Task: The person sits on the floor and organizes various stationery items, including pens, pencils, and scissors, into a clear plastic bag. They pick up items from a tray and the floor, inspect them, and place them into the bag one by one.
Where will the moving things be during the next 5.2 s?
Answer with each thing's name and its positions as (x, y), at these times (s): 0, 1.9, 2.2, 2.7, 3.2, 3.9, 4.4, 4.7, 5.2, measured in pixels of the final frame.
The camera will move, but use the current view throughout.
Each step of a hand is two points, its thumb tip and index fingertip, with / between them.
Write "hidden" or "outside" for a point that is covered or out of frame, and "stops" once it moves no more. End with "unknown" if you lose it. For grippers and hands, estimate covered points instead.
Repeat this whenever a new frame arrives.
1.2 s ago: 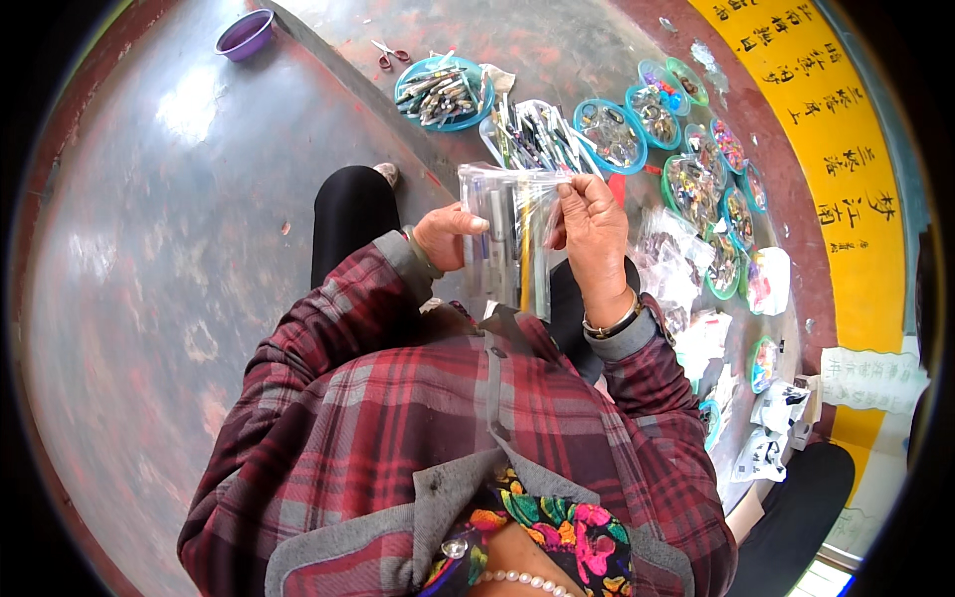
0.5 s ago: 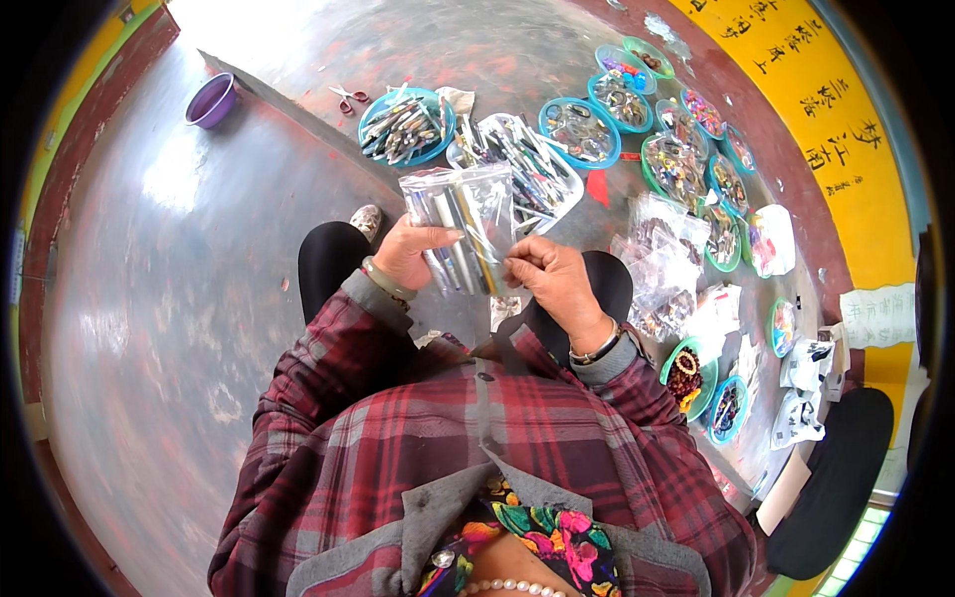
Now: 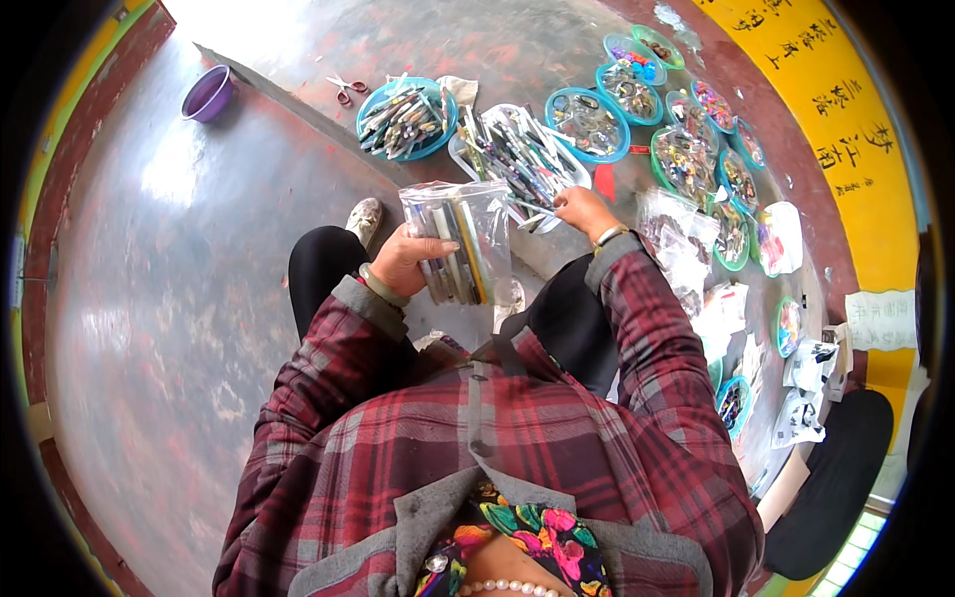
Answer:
clear plastic zip bag of pens: (460, 242) (477, 273) (482, 273) (481, 267) (476, 252) (455, 245) (460, 236) stops
white wrapped pen: hidden (563, 221) (531, 236) (509, 268) hidden hidden hidden hidden hidden
left hand: (449, 245)/(467, 215) (479, 276)/(494, 255) (478, 275)/(493, 252) (477, 262)/(491, 240) (469, 257)/(484, 224) (445, 257)/(461, 209) (447, 243)/(460, 210) stops
right hand: (557, 211)/(553, 206) (603, 187)/(592, 174) (559, 201)/(555, 191) (526, 215)/(524, 213) (523, 220)/(518, 218) (605, 163)/(590, 164) (525, 217)/(520, 217) (519, 216)/(519, 220) (560, 160)/(562, 160)

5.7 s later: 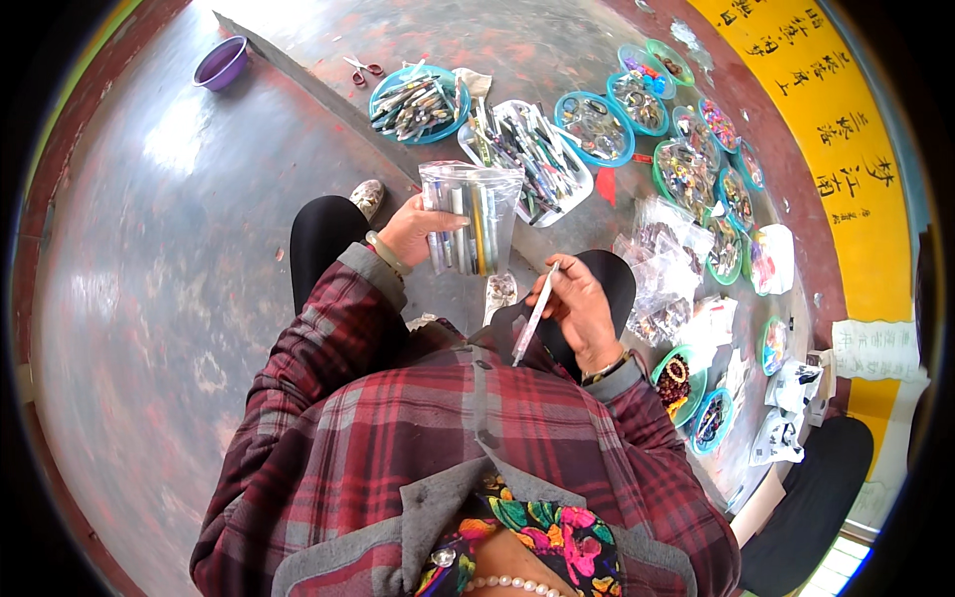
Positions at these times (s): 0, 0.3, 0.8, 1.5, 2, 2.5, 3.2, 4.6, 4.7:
clear plastic zip bag of pens: (472, 218) (474, 222) (481, 253) (485, 257) (486, 251) (482, 235) (483, 232) (473, 218) (469, 210)
pale pink-white wrapped pen: (536, 313) (514, 292) (595, 221) (536, 232) (506, 255) hidden hidden hidden hidden
left hand: (461, 221)/(472, 193) (465, 226)/(478, 197) (474, 259)/(496, 231) (474, 265)/(497, 241) (475, 255)/(499, 230) (470, 237)/(494, 209) (466, 216)/(488, 203) (465, 230)/(480, 191) (458, 215)/(473, 180)
right hand: (558, 271)/(548, 260) (527, 326)/(510, 312) (636, 223)/(635, 209) (564, 197)/(560, 201) (522, 214)/(523, 211) (535, 190)/(528, 172) (532, 193)/(520, 186) (529, 200)/(499, 190) (543, 172)/(515, 163)

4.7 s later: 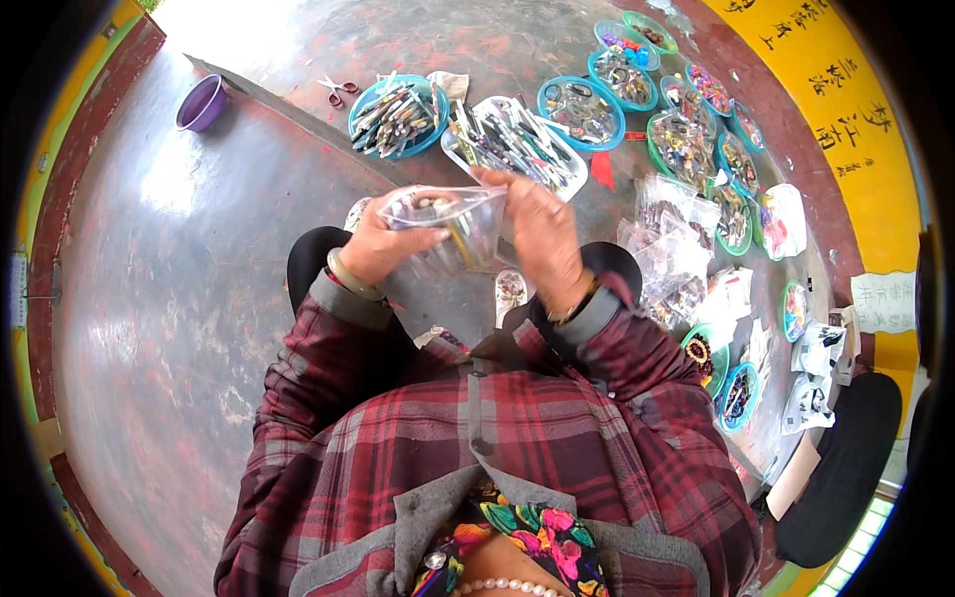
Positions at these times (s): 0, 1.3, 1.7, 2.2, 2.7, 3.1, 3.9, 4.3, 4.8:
clear plastic zip bag of pens: (451, 230) (439, 212) (459, 234) (457, 241) (455, 248) (449, 243) (444, 242) (436, 243) (433, 233)
dark green wrapped pen: hidden (560, 159) (520, 144) (494, 170) (476, 176) (457, 194) hidden hidden hidden
left hand: (441, 236)/(451, 196) (438, 208)/(448, 172) (461, 228)/(478, 198) (464, 239)/(482, 208) (467, 236)/(485, 213) (462, 225)/(477, 202) (463, 226)/(475, 209) (456, 212)/(473, 192) (450, 210)/(466, 189)
right hand: (520, 178)/(492, 172) (583, 154)/(583, 151) (563, 126)/(561, 109) (525, 142)/(520, 134) (491, 155)/(493, 131) (459, 179)/(464, 157) (446, 185)/(463, 174) (439, 193)/(455, 185) (439, 201)/(447, 193)

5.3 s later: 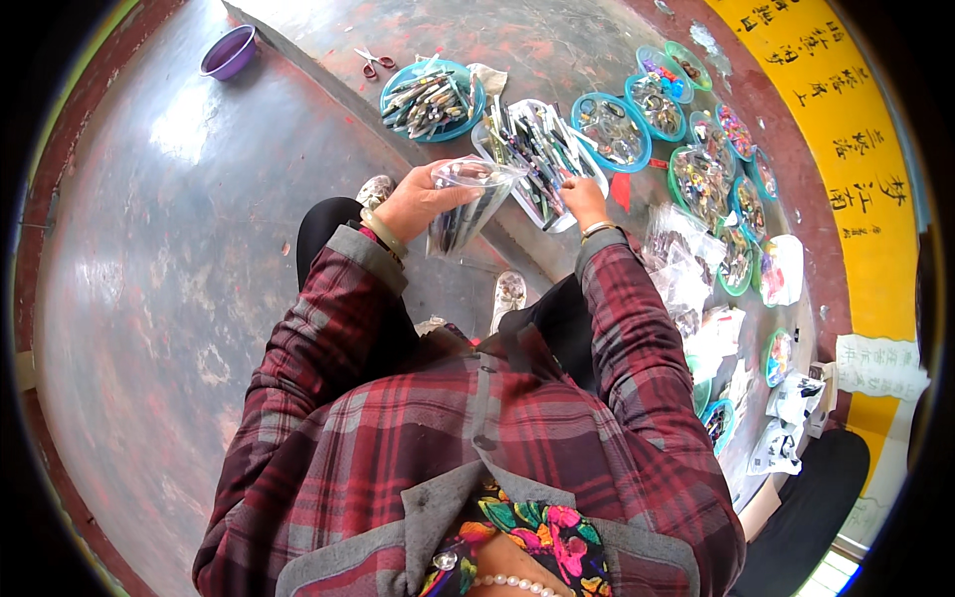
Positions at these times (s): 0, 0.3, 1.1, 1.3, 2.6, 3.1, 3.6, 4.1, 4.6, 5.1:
clear plastic zip bag of pens: (469, 204) (473, 203) (478, 219) (482, 220) (478, 251) (478, 253) (478, 255) (477, 256) (478, 247) (483, 242)
light blue wrapped pen: hidden hidden (603, 183) (608, 200) (559, 232) (534, 223) (532, 221) (523, 226) (512, 224) (509, 219)
left hand: (476, 193)/(489, 174) (480, 198)/(492, 176) (487, 222)/(504, 195) (488, 224)/(507, 196) (488, 262)/(517, 234) (491, 267)/(515, 237) (493, 255)/(517, 235) (496, 253)/(518, 235) (496, 240)/(514, 222) (495, 239)/(514, 218)
right hand: (561, 189)/(563, 184) (555, 192)/(561, 190) (604, 196)/(601, 170) (614, 230)/(613, 198) (591, 229)/(584, 218) (558, 198)/(553, 189) (563, 185)/(558, 179) (546, 194)/(542, 190) (517, 211)/(514, 199) (526, 207)/(524, 201)

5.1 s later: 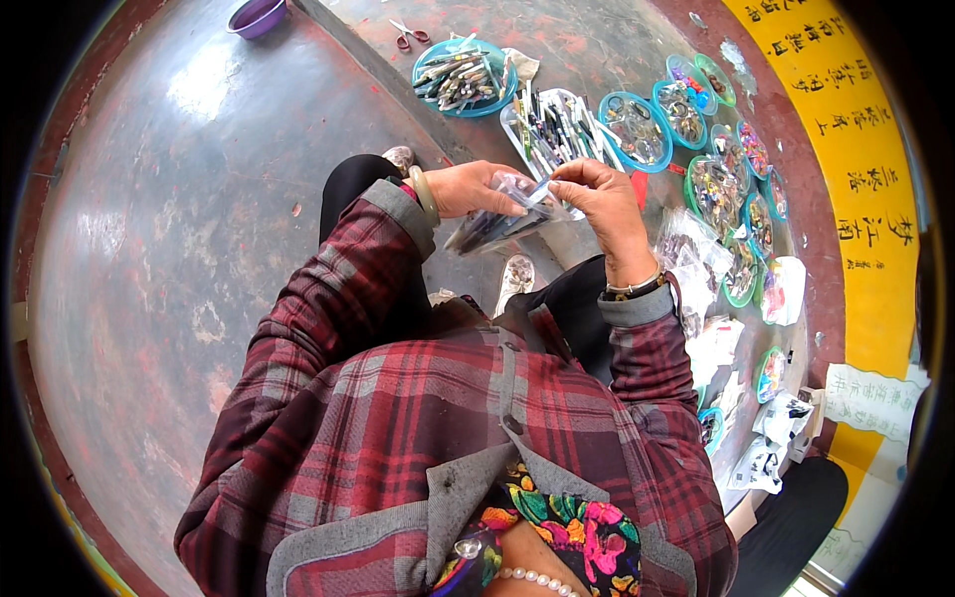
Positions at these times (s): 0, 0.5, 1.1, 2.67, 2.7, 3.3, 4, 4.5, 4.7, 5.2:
clear plastic zip bag of pens: (507, 215) (506, 211) (499, 212) (530, 194) (529, 193) (525, 196) (515, 187) (515, 182) (514, 181) (518, 210)
pink wrapped pen: hidden hidden hidden hidden hidden hidden hidden hidden (606, 142) (643, 163)
left hand: (522, 213)/(540, 195) (521, 207)/(540, 188) (518, 205)/(536, 187) (516, 193)/(528, 161) (513, 195)/(527, 166) (519, 208)/(536, 179) (513, 194)/(527, 169) (516, 188)/(523, 165) (516, 186)/(524, 159) (522, 213)/(535, 187)
right hand: (555, 185)/(553, 178) (558, 187)/(560, 184) (542, 202)/(537, 190) (545, 201)/(540, 188) (545, 201)/(541, 188) (535, 213)/(532, 195) (589, 171)/(591, 166) (592, 163)/(592, 166) (608, 143)/(613, 136) (664, 156)/(691, 144)

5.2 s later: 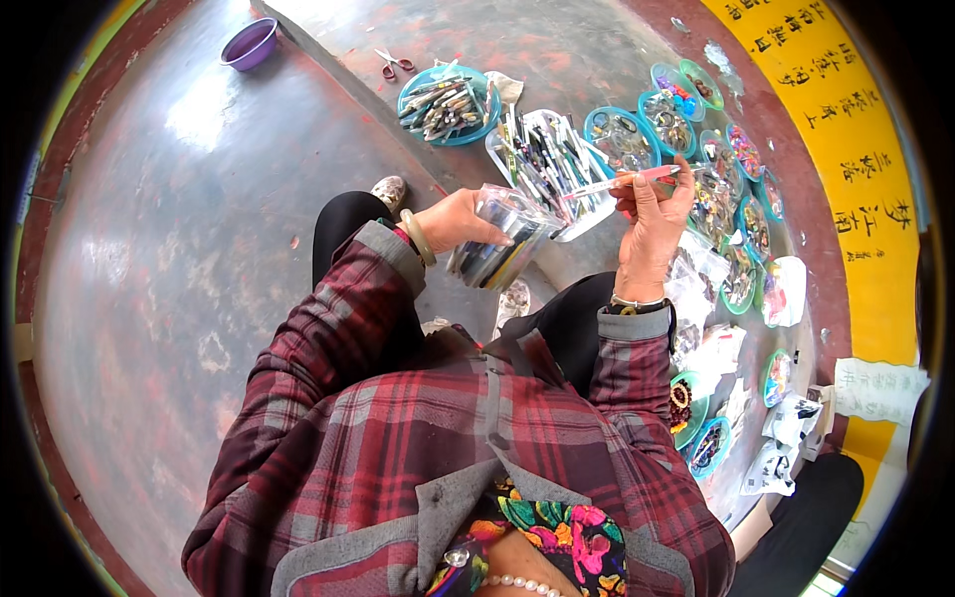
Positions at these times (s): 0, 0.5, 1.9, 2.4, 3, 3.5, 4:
pink wrapped pen: (622, 182) (565, 262) (567, 195) (552, 198) (522, 205) hidden hidden
left hand: (505, 242)/(518, 214) (504, 237)/(518, 211) (507, 254)/(523, 226) (513, 253)/(525, 228) (514, 229)/(513, 235) (514, 224)/(518, 227) (510, 223)/(520, 220)
right hand: (642, 173)/(670, 157) (580, 234)/(596, 194) (597, 183)/(605, 163) (579, 178)/(584, 168) (527, 187)/(541, 192) (528, 197)/(531, 196) (521, 200)/(524, 199)

